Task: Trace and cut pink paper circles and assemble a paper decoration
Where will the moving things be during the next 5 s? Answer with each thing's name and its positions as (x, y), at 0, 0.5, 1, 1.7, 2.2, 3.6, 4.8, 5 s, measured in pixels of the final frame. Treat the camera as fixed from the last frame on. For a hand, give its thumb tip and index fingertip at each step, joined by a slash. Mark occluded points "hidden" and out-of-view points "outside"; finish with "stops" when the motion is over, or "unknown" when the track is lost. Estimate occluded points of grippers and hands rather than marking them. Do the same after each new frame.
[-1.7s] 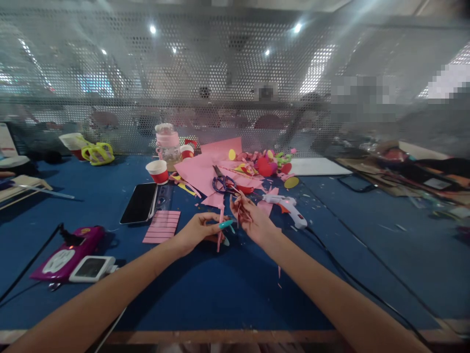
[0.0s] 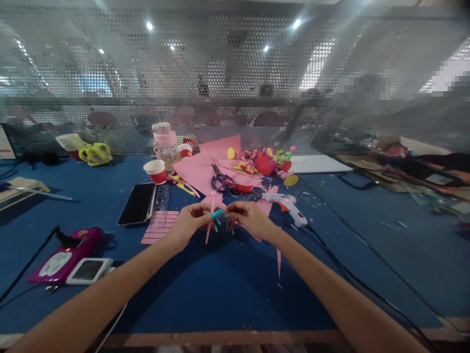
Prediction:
pink paper stem with folded strip: (214, 211) (214, 210) (210, 204) (210, 208) (239, 215) (217, 209) stops
white hot glue gun: (287, 203) (287, 203) (287, 201) (283, 194) (268, 196) (252, 196) (247, 198) (247, 198)
left hand: (217, 215)/(213, 212) (217, 214)/(216, 213) (213, 208)/(212, 203) (213, 209)/(211, 207) (244, 223)/(246, 216) (219, 212)/(218, 207) stops
right hand: (224, 214)/(224, 216) (222, 216)/(220, 218) (280, 196)/(314, 195) (274, 201)/(279, 203) (262, 205)/(269, 203) (247, 207)/(259, 203) (246, 210)/(255, 203) (246, 210)/(255, 204)

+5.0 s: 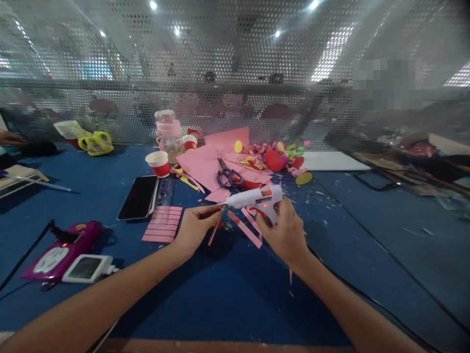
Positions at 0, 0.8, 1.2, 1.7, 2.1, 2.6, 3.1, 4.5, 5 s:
pink paper stem with folded strip: (222, 211) (223, 211) (224, 213) (235, 214) (237, 217) (239, 218) (240, 219) (235, 214) (236, 214)
white hot glue gun: (261, 198) (279, 188) (298, 199) (304, 203) stops
left hand: (226, 212)/(225, 206) (225, 212)/(224, 206) (226, 215)/(225, 208) (228, 226)/(231, 216) (232, 230)/(235, 220) (233, 232)/(240, 223) (230, 235)/(242, 230) (228, 230)/(239, 217) (227, 229)/(239, 220)
right hand: (257, 211)/(268, 204) (268, 199)/(284, 196) (293, 201)/(321, 197) (236, 191)/(243, 210) (236, 197)/(241, 211) (238, 200)/(241, 213) (236, 204)/(245, 216) (237, 218)/(240, 216) (238, 220)/(242, 214)

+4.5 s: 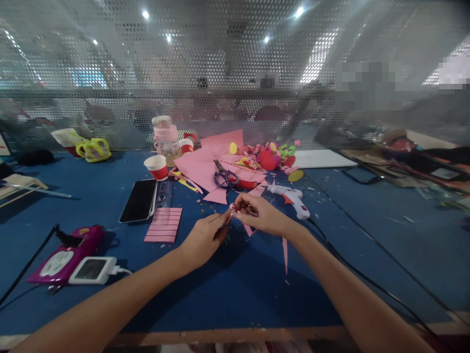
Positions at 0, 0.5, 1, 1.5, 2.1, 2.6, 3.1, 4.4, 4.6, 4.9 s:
left hand: (226, 226)/(236, 213) (226, 225)/(236, 216) (225, 225)/(235, 213) (226, 224)/(236, 210) (227, 224)/(228, 202) (226, 225)/(223, 198) (228, 225)/(218, 194) (230, 227)/(229, 207) (230, 227)/(230, 209) (231, 227)/(223, 198)

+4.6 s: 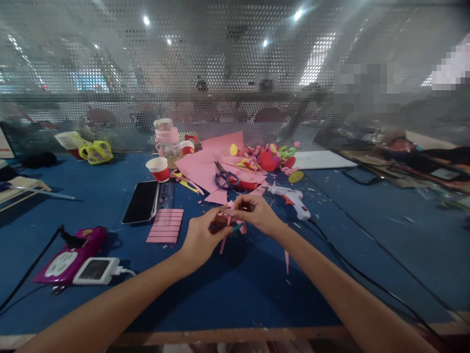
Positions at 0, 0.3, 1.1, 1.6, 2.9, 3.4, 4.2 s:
pink paper stem with folded strip: (229, 214) (230, 214) (231, 213) (220, 209) (208, 200) (222, 196) (212, 198)
left hand: (231, 227)/(232, 209) (232, 228)/(224, 198) (234, 227)/(218, 193) (225, 215)/(209, 190) (215, 203)/(201, 189) (202, 198)/(195, 182) (215, 204)/(203, 184)
right hand: (228, 215)/(236, 212) (229, 216)/(236, 211) (231, 217)/(237, 207) (244, 192)/(248, 201) (213, 222)/(219, 227) (222, 213)/(229, 219) (216, 219)/(218, 225)

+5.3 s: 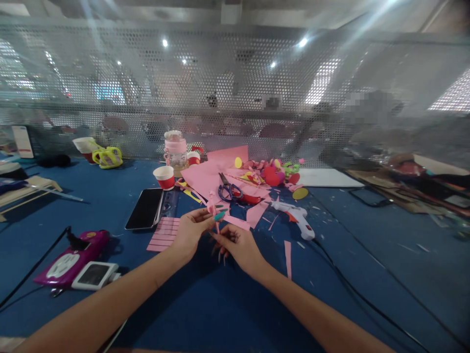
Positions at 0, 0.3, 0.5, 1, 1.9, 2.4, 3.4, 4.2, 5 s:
white hot glue gun: (296, 214) (296, 214) (296, 214) (296, 214) (295, 207) (263, 195) (252, 202) stops
right hand: (213, 233)/(218, 239) (213, 234)/(219, 239) (213, 234)/(220, 240) (211, 239)/(215, 237) (285, 211)/(300, 211) (257, 207)/(271, 203) (253, 212)/(261, 209) (258, 213)/(262, 209) (258, 212)/(264, 208)

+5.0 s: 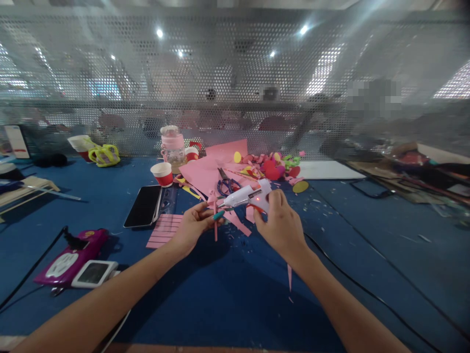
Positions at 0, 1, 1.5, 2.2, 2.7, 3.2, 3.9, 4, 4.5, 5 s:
pink paper stem with folded strip: (217, 208) (217, 209) (217, 210) (216, 209) (217, 211) (219, 213) (220, 215) (221, 216) stops
white hot glue gun: (253, 196) (252, 197) (274, 204) (310, 215) stops
left hand: (221, 217)/(218, 204) (221, 217)/(218, 206) (221, 216)/(217, 205) (221, 217)/(216, 204) (222, 219)/(220, 206) (224, 221)/(223, 206) (226, 223)/(222, 211) (227, 224)/(223, 210) (228, 224)/(223, 210) (229, 229)/(224, 211)

